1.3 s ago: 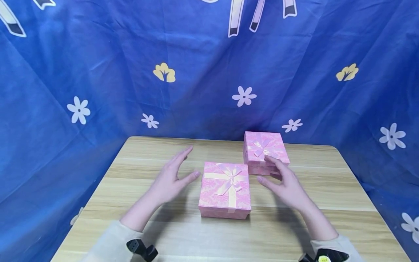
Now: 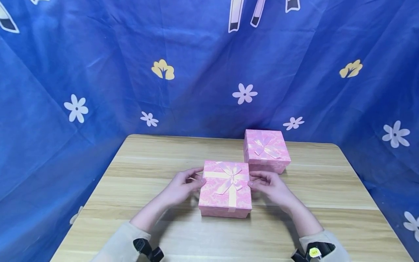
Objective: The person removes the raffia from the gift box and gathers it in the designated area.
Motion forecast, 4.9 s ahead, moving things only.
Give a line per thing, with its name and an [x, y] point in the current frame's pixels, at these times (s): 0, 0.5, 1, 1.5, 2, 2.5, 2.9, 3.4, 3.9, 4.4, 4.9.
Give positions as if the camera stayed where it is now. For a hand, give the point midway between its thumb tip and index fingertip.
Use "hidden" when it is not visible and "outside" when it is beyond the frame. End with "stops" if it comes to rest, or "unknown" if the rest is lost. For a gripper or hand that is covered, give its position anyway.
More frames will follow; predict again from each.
pink gift box lid with ribbon bow: [225, 185] [225, 185] [225, 183] [226, 178] [230, 166] [235, 154] [237, 152] [234, 148] stops
left hand: [194, 175] [193, 175] [193, 173] [193, 167] [194, 159] [195, 148] [198, 145] [198, 144] [197, 149] [196, 156] [196, 157]
right hand: [239, 179] [239, 180] [239, 177] [241, 173] [244, 166] [251, 153] [252, 148] [251, 150] [249, 155] [249, 159] [249, 160]

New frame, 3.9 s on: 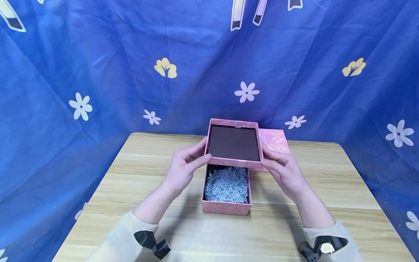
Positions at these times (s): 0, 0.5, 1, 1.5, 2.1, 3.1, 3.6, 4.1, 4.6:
pink gift box lid with ribbon bow: [234, 143] [233, 145] [233, 146] [229, 145] [222, 145] [199, 143] [189, 148] [177, 152] [170, 154]
left hand: [198, 147] [197, 154] [198, 155] [195, 154] [187, 154] [163, 153] [152, 158] [140, 163] [132, 165]
right hand: [251, 153] [250, 157] [250, 159] [246, 157] [237, 158] [212, 155] [200, 160] [188, 164] [180, 166]

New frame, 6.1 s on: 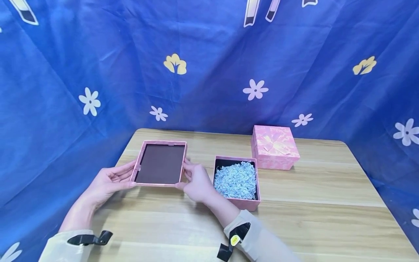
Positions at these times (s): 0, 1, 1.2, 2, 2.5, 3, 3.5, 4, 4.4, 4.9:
pink gift box lid with ribbon bow: [160, 164] [167, 169] [169, 170] stops
left hand: [123, 174] [133, 178] [134, 178] [134, 177] [133, 170] [154, 160] [185, 161] [204, 171] [209, 177] [209, 180]
right hand: [167, 174] [173, 179] [174, 180] [176, 174] [168, 172] [175, 154] [197, 146] [214, 151] [220, 161] [216, 173]

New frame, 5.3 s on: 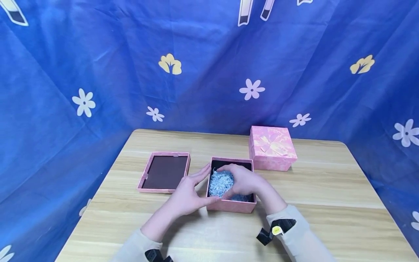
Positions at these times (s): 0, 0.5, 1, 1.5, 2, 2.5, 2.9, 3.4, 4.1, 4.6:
clump of light blue raffia: [224, 184] [220, 187] [224, 184] [231, 177] [257, 175] [283, 181] [291, 188] [290, 195] [294, 197] [294, 197]
left hand: [204, 182] [204, 182] [204, 182] [204, 183] [204, 181] [205, 181] [205, 181] [205, 182] [204, 179] [211, 165]
right hand: [208, 185] [212, 190] [215, 181] [221, 171] [248, 167] [272, 172] [281, 181] [279, 189] [282, 187] [295, 175]

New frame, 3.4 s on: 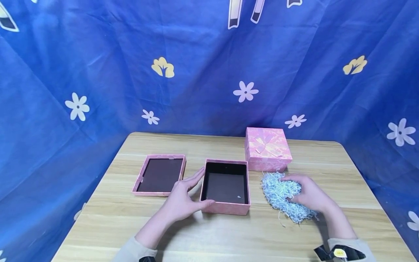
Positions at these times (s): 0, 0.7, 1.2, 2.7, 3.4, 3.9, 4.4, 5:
left hand: [199, 184] [198, 182] [204, 167] [240, 137] [240, 141] stops
right hand: [274, 190] [276, 189] [290, 176] [279, 144] stops

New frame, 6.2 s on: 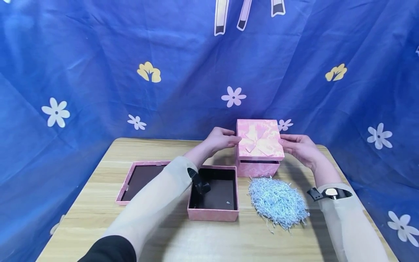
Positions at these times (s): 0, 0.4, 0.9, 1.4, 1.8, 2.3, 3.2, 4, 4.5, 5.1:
pink gift box lid with ribbon bow: [259, 140] [256, 132] [252, 126] [252, 128] [248, 123] [243, 126] [235, 129] [219, 129] [208, 131] [201, 133]
left hand: [227, 136] [224, 130] [220, 117] [220, 120] [217, 123] [212, 129] [204, 134] [188, 134] [177, 135] [171, 138]
right hand: [268, 140] [265, 137] [262, 124] [263, 125] [260, 128] [257, 134] [248, 137] [230, 136] [219, 138] [209, 141]

